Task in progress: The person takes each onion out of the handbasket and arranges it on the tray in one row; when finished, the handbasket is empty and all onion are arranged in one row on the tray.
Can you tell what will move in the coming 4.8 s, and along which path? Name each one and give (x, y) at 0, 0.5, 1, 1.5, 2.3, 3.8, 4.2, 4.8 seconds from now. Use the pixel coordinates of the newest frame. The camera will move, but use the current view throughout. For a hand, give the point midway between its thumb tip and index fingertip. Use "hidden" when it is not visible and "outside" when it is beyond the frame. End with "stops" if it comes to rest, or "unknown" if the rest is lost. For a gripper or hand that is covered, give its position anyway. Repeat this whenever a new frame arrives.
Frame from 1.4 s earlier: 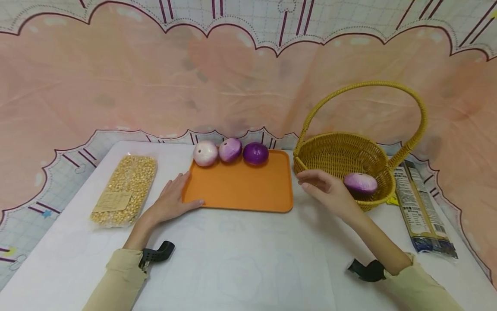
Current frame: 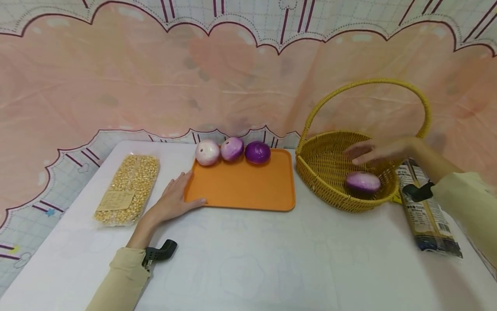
light purple onion: (363, 183) (363, 183) (363, 183) (363, 183) (363, 182) (324, 164) (281, 160) (273, 149)
right hand: (344, 157) (343, 155) (345, 156) (345, 162) (346, 175) (314, 161) (268, 156) (266, 141)

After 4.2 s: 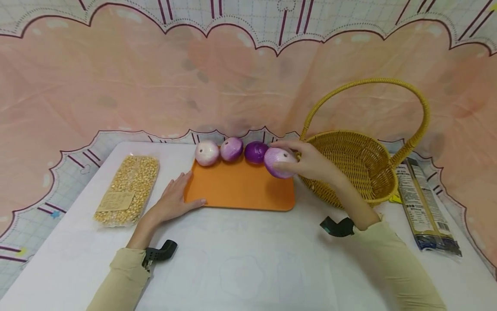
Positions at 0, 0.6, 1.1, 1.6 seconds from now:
light purple onion: (280, 162) (272, 150) stops
right hand: (267, 157) (265, 141) stops

